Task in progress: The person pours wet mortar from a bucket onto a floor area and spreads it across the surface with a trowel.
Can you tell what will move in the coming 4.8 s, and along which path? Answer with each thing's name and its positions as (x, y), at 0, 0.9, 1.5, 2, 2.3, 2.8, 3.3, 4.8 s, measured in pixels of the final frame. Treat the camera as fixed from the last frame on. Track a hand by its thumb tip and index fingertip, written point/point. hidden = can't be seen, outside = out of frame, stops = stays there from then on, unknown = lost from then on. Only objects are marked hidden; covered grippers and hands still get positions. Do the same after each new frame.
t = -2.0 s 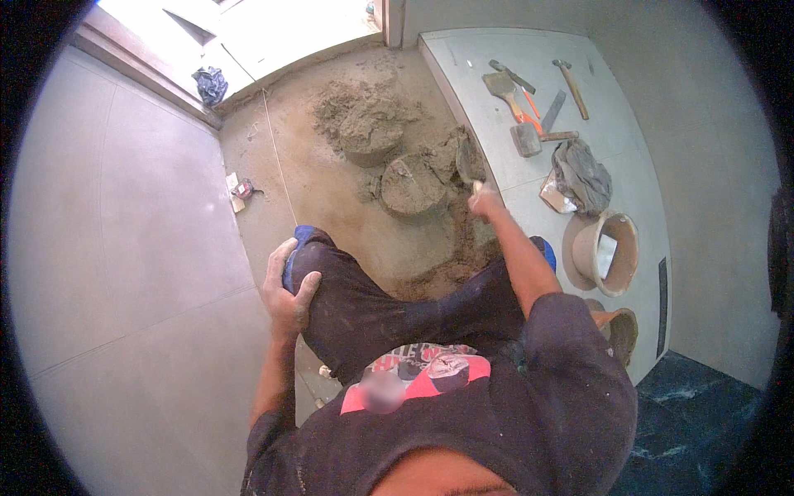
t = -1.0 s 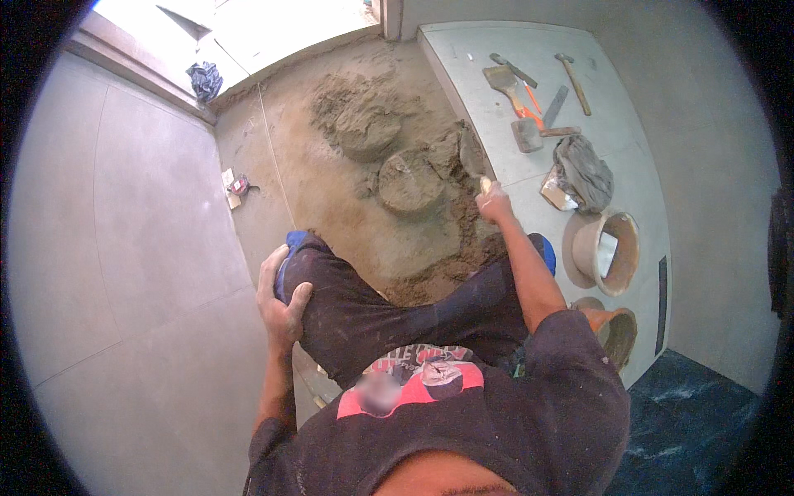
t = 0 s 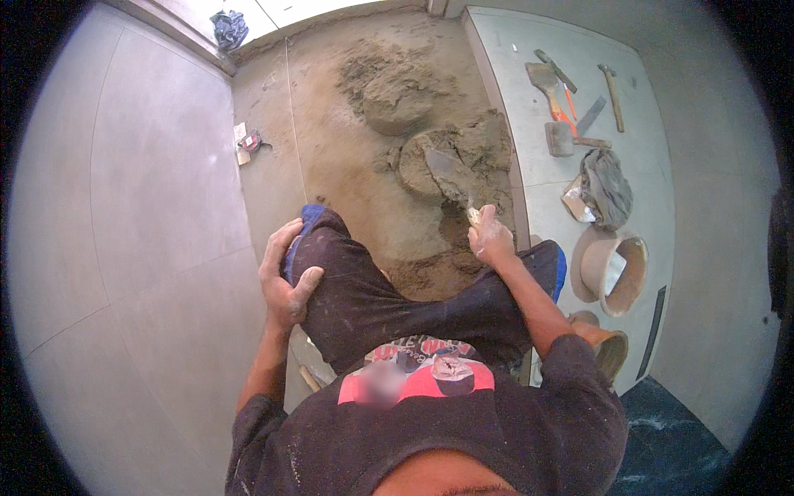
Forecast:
steel trowel with wooden handle: (453, 184) (436, 176) (427, 165) (446, 182) (449, 195) (445, 191) (451, 162) (395, 186)
red tape measure with black strap: (251, 141) (251, 141) (251, 141) (251, 141) (258, 142) (260, 183) (276, 265) hidden
left hand: (322, 269)/(299, 227) (327, 289)/(303, 238) (326, 300)/(299, 250) (264, 167)/(245, 156) (259, 143)/(248, 130) (271, 191)/(251, 180) (294, 273)/(267, 264) (306, 265)/(267, 254)
right hand: (474, 227)/(487, 213) (435, 210)/(442, 200) (443, 208)/(448, 187) (454, 222)/(466, 206) (459, 238)/(471, 223) (455, 234)/(466, 217) (455, 204)/(467, 190) (419, 220)/(422, 202)

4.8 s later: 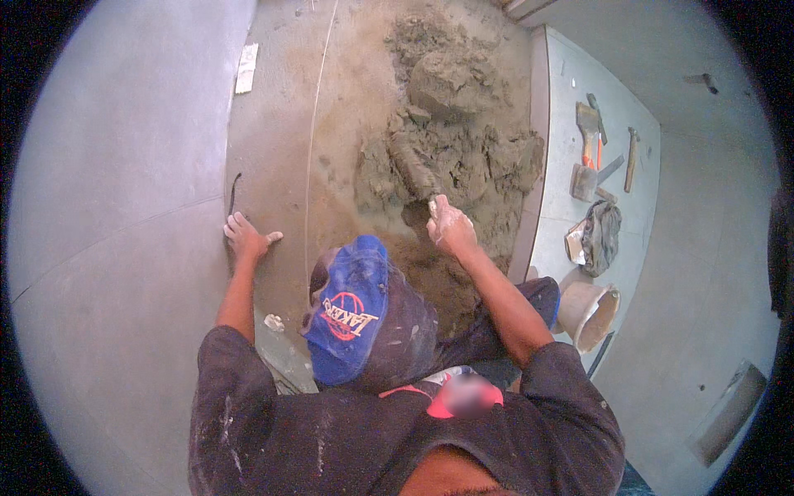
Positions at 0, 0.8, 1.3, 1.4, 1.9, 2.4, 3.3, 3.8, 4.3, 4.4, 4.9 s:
steel trowel with wooden handle: (418, 176) (461, 160) (503, 86) (495, 94) (477, 113) (468, 124) (423, 128) (412, 98) (418, 85) (412, 74) (407, 186)
right hand: (434, 221)/(443, 203) (471, 195)/(478, 178) (499, 123)/(509, 108) (490, 132)/(499, 115) (488, 162)/(498, 148) (476, 166)/(480, 149) (442, 171)/(447, 156) (413, 124)/(428, 120) (418, 103)/(433, 101) (427, 99)/(441, 100) (405, 206)/(417, 204)

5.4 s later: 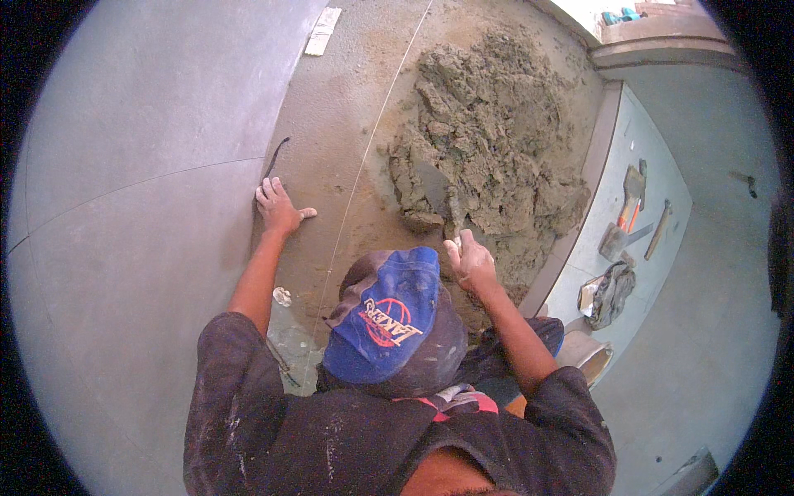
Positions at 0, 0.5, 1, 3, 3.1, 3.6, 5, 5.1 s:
steel trowel with wooden handle: (442, 200) (440, 167) (440, 164) (521, 150) (524, 147) (519, 108) (556, 49) (533, 51)
right hand: (450, 239)/(464, 238) (457, 200)/(472, 203) (443, 200)/(456, 202) (520, 150)/(515, 162) (524, 147)/(519, 159) (510, 116)/(522, 121) (532, 74)/(532, 81) (534, 71)/(521, 79)

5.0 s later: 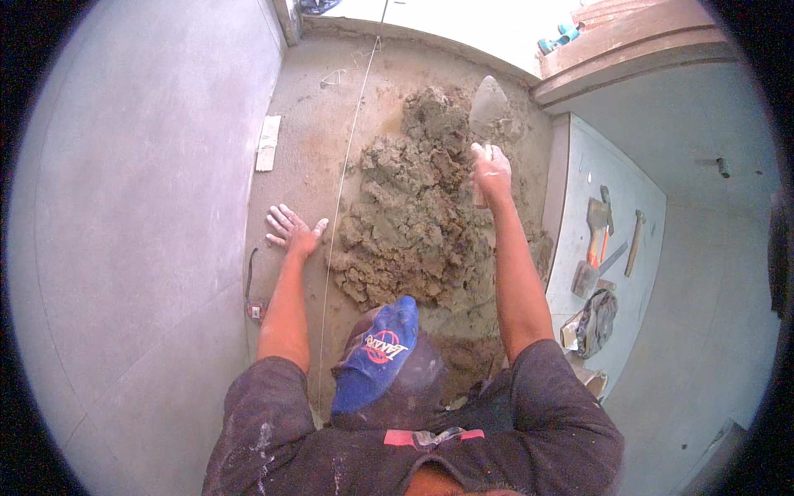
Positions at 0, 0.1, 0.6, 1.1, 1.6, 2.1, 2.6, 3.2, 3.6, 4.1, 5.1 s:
steel trowel with wooden handle: (488, 118) (467, 127) (421, 126) (417, 185) (446, 142) (423, 145) (404, 139) (392, 136) (499, 169) (481, 194) (483, 265)
right hand: (470, 150)/(472, 155) (472, 146)/(462, 157) (424, 142)/(422, 159) (439, 214)/(453, 210) (450, 173)/(462, 173) (423, 161)/(419, 182) (410, 157)/(410, 177) (397, 148)/(399, 169) (486, 199)/(500, 196) (466, 218)/(477, 208) (470, 293)/(481, 289)

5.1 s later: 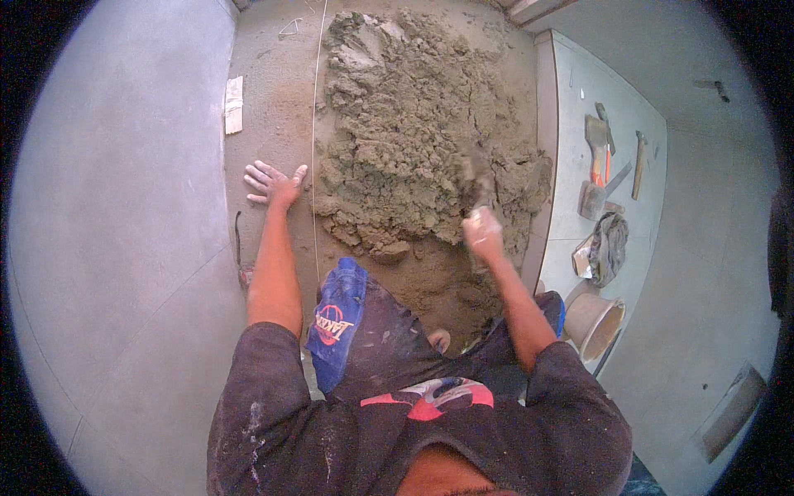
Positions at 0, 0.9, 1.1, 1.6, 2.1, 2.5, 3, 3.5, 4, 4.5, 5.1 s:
steel trowel with wooden handle: (476, 188) (477, 179) (512, 172) (486, 202) (545, 185) (526, 230) (488, 195) (518, 196) (522, 182) (515, 218) (512, 211)
right hand: (465, 220)/(477, 214) (470, 200)/(473, 190) (506, 194)/(524, 184) (492, 251)/(500, 239) (535, 217)/(544, 211) (524, 258)/(532, 253) (489, 237)/(495, 235) (516, 239)/(520, 233) (514, 209)/(522, 206) (505, 239)/(514, 235) (507, 239)/(514, 231)

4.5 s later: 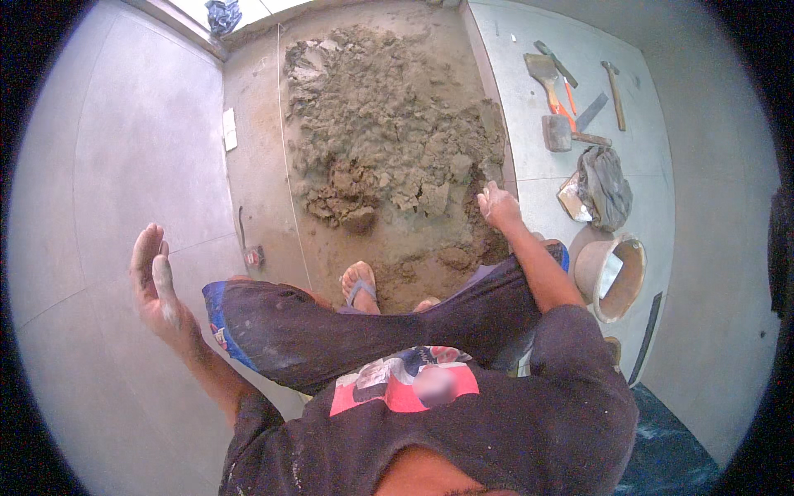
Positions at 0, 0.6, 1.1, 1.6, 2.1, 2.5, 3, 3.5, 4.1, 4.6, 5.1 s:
steel trowel with wooden handle: (488, 172) (481, 165) (456, 180) (462, 162) (502, 126) (499, 140) (479, 160) (445, 170) (486, 164) (447, 163) (449, 159)
left hand: (160, 253)/(152, 230) (332, 271)/(314, 233) (366, 297)/(353, 253) (373, 308)/(361, 256) (382, 326)/(376, 269) (380, 322)/(370, 259) (377, 329)/(370, 263) (375, 336)/(366, 269) (377, 338)/(370, 270) (373, 334)/(368, 267) (370, 347)/(366, 288)
right hand: (482, 195)/(493, 191) (483, 194)/(489, 185) (472, 210)/(484, 204) (471, 189)/(484, 190) (504, 157)/(515, 151) (492, 171)/(501, 162) (477, 189)/(486, 179) (452, 212)/(468, 205) (492, 199)/(503, 192) (472, 183)/(485, 178) (447, 188)/(462, 189)

